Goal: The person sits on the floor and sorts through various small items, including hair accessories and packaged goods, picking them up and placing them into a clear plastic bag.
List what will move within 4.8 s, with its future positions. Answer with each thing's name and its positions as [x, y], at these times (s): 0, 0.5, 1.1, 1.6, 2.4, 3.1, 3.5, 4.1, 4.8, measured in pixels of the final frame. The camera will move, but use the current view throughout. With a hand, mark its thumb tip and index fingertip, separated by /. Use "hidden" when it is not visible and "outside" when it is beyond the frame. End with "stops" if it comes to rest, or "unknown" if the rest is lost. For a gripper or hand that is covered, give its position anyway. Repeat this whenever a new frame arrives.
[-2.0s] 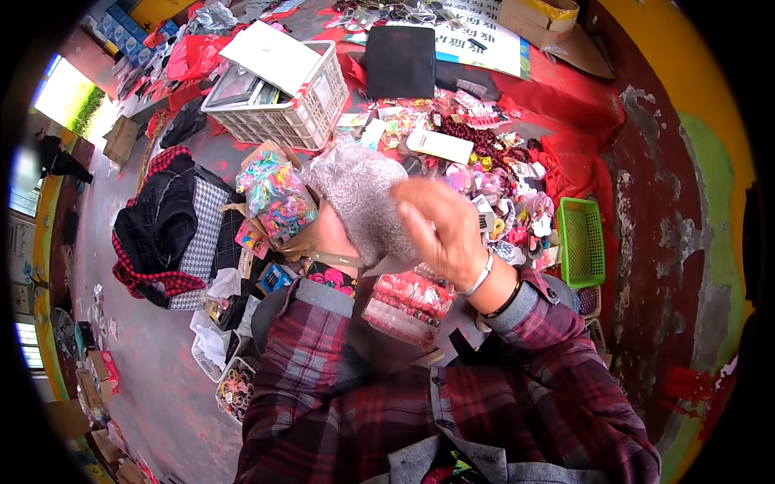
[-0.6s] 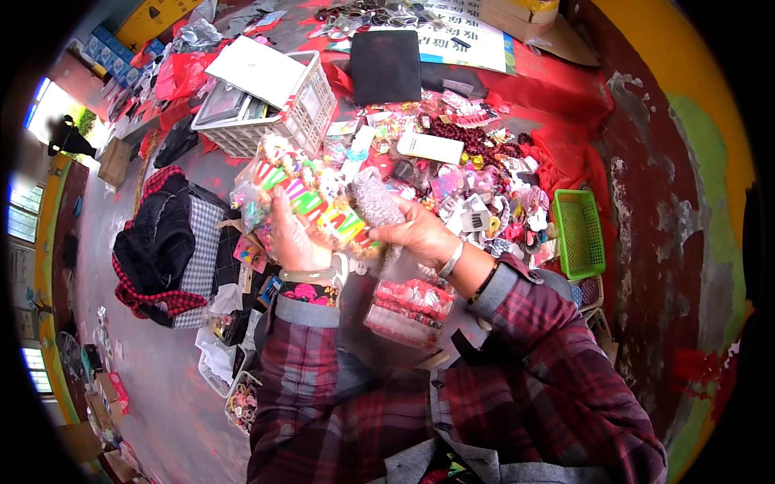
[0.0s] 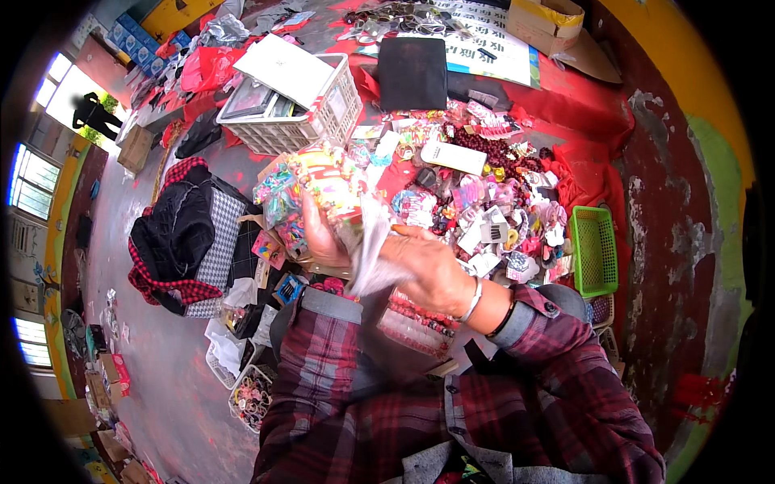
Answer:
grey cleaning cloth: [373, 252] [383, 214] [368, 222] [408, 196] [456, 208] [427, 219] [423, 222] [419, 240] [458, 192]
clear pack of yellow and multicolored hair clips: [333, 194] [397, 238] [369, 184] [402, 227] [397, 217] [375, 199] [367, 198] [357, 192] [344, 202]
left hand: [300, 195]/[335, 171] [366, 203]/[399, 189] [347, 197]/[381, 196] [384, 199]/[407, 189] [362, 197]/[398, 183] [361, 192]/[372, 179] [358, 194]/[363, 182] [373, 203]/[366, 187] [324, 188]/[338, 174]
right hand: [398, 278]/[374, 240] [389, 241]/[391, 198] [390, 258]/[380, 219] [417, 219]/[418, 184] [456, 179]/[434, 182] [425, 210]/[416, 211] [422, 206]/[416, 206] [433, 200]/[419, 203] [480, 186]/[473, 161]

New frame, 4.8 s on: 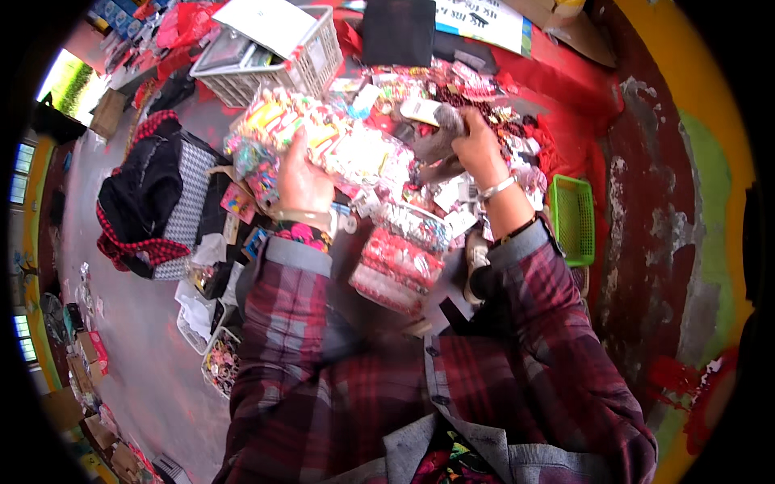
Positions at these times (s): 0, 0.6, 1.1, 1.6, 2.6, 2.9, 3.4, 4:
grey cleaning cloth: [438, 143] [460, 159] [441, 164] [445, 168] [471, 155] [487, 166] [470, 186] [446, 148]
clear pack of yellow and multicolored hair clips: [317, 143] [392, 261] [383, 281] [386, 285] stops
card of colorful spiral hair ties: [423, 111] [423, 111] [423, 111] [423, 111] [423, 111] [423, 111] [423, 111] [430, 79]
left hand: [297, 130]/[312, 117] [376, 258]/[378, 256] [377, 297]/[372, 288] [359, 270]/[348, 258] [378, 220]/[366, 215] [326, 168]/[317, 146] [338, 179]/[333, 161] [341, 187]/[338, 160]
right hand: [462, 138]/[456, 112] [466, 133]/[457, 110] [445, 141]/[435, 118] [449, 142]/[437, 121] [473, 102]/[465, 114] [475, 144]/[475, 144] [473, 169]/[471, 169] [453, 124]/[457, 127]

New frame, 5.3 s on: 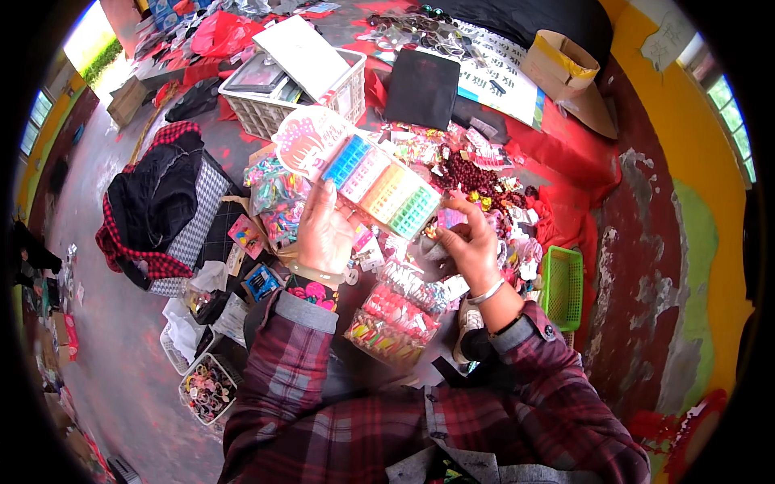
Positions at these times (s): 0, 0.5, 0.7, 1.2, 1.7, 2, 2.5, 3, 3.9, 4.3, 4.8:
grey cleaning cloth: [436, 236] [442, 271] [445, 262] [439, 267] [453, 281] [559, 287] [595, 383] [545, 255] [421, 240] [425, 224] [469, 190]
card of colorful spiral hair ties: [361, 173] [388, 184] [382, 197] [377, 204] [440, 205] [667, 263] [629, 344] hidden hidden hidden hidden
clear pack of pink and white hair clips: [394, 248] [394, 248] [394, 248] [394, 248] [394, 248] [394, 248] [394, 248] [394, 248] [397, 235] [398, 215] [400, 203]
left hand: [325, 183]/[341, 167] [324, 190]/[357, 160] [318, 188]/[356, 167] [317, 194]/[351, 170] [340, 183]/[366, 178] [351, 194]/[368, 195] [360, 209]/[370, 210] [348, 204]/[360, 203] [264, 234]/[285, 229] [279, 234]/[299, 226] [333, 201]/[363, 205]
right hand: [440, 232]/[445, 205] [440, 254]/[441, 213] [434, 261]/[439, 221] [433, 263]/[436, 222] [436, 242]/[438, 222] [589, 245]/[584, 242] [626, 361]/[622, 369] [545, 224]/[544, 228] [410, 229]/[419, 207] [412, 211]/[415, 206] [449, 234]/[442, 227]

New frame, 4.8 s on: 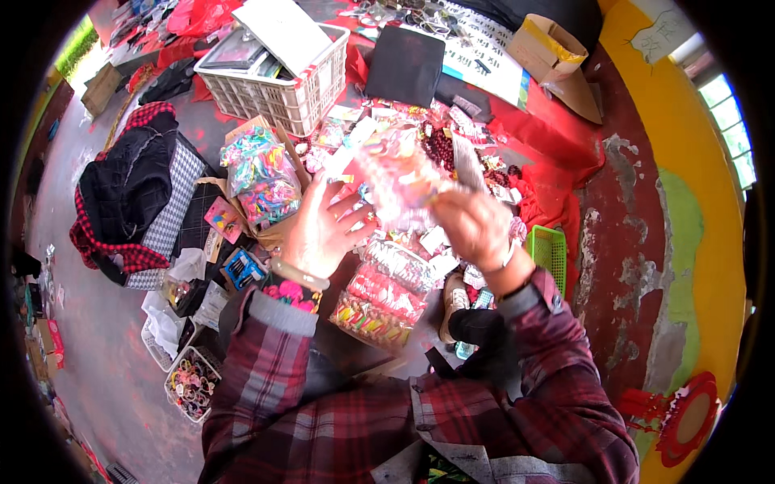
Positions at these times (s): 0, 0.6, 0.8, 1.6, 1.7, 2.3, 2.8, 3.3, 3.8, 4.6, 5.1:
grey cleaning cloth: [467, 167] [460, 254] [466, 251] [478, 269] [478, 264] [484, 237] [400, 228] [422, 207] [478, 184] [433, 191] [432, 206]
clear pack of pink and white hair clips: [397, 179] [396, 242] [418, 264] [428, 258] [422, 269] [415, 262] [397, 246] [410, 273] [420, 262] [418, 276] [413, 260]
left hand: [321, 178]/[351, 182] [378, 218]/[379, 182] [405, 234]/[415, 207] [415, 263]/[422, 244] [424, 262]/[432, 236] [405, 218]/[419, 222] [377, 198]/[407, 203] [406, 225]/[421, 212] [397, 210]/[418, 208] [420, 244]/[433, 237] [405, 214]/[413, 203]
right hand: [445, 213]/[438, 205] [465, 230]/[471, 188] [470, 230]/[457, 197] [468, 212]/[457, 217] [465, 214]/[456, 219] [503, 181]/[488, 190] [387, 282]/[389, 233] [418, 228]/[431, 190] [513, 167]/[490, 165] [451, 183]/[448, 190] [432, 203]/[423, 190]

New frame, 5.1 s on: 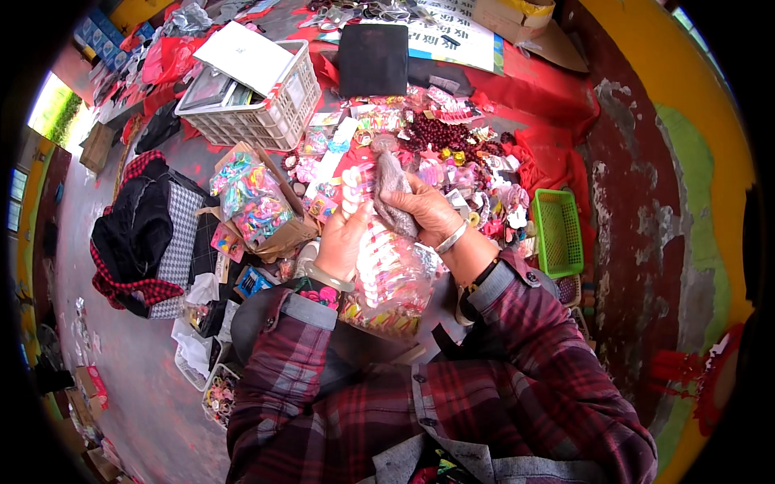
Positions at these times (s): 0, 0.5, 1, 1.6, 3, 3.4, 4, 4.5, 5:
grey cleaning cloth: [392, 191] [411, 196] [396, 192] [385, 211] [392, 242] [419, 192] [419, 211] [417, 177] [376, 202]
clear pack of pink and white hair clips: [381, 248] [388, 244] [376, 233] [369, 245] [317, 210] [336, 181] [391, 271] [373, 226] [384, 249]
left hand: [366, 205]/[374, 192] [382, 213]/[394, 206] [354, 193]/[366, 191] [335, 189]/[353, 187] [265, 178]/[286, 160] [273, 175]/[291, 149] [401, 260]/[415, 243] [360, 204]/[373, 190] [375, 231]/[388, 200]
right hand: [389, 189]/[382, 178] [410, 170]/[399, 179] [397, 176]/[383, 178] [372, 211]/[371, 212] [371, 243]/[366, 237] [407, 180]/[401, 166] [421, 218]/[407, 205] [419, 185]/[413, 164] [380, 201]/[382, 164]

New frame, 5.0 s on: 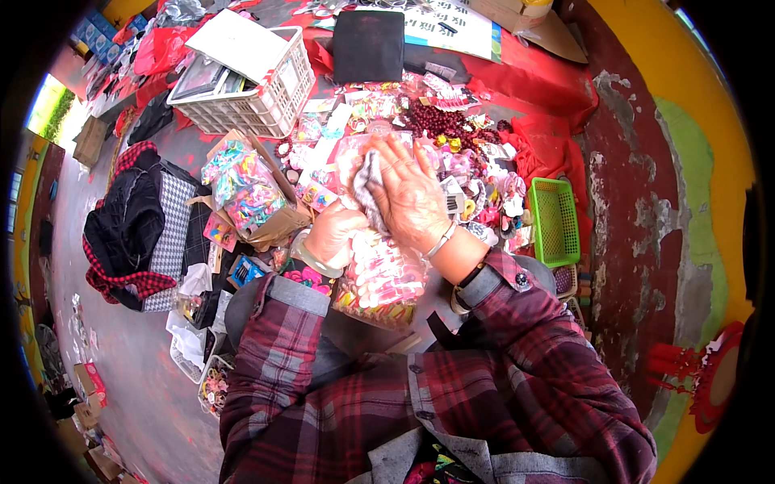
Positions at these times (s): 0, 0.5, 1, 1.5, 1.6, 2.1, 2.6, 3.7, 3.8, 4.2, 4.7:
grey cleaning cloth: [369, 188] [462, 126] [393, 184] [363, 178] [342, 192] [430, 162] [397, 194] [395, 217] [402, 218] [433, 172] [398, 209]
clear pack of pink and white hair clips: [378, 236] [385, 234] [378, 258] [374, 272] [374, 279] [373, 241] [375, 253] [367, 276] [368, 276] [369, 244] [371, 267]
left hand: [368, 217]/[381, 186] [375, 215]/[393, 207] [384, 216]/[392, 186] [384, 216]/[394, 193] [384, 214]/[397, 204] [367, 195]/[365, 154] [369, 192]/[379, 170] [385, 218]/[395, 202] [387, 219]/[398, 194] [364, 193]/[376, 169] [378, 208]/[388, 183]
right hand: [374, 186]/[375, 148] [486, 107]/[473, 103] [389, 187]/[382, 148] [375, 197]/[364, 173] [367, 206]/[356, 185] [441, 134]/[431, 123] [391, 177]/[383, 164] [388, 178]/[386, 168] [398, 171]/[396, 163] [427, 152]/[419, 148] [387, 187]/[376, 177]

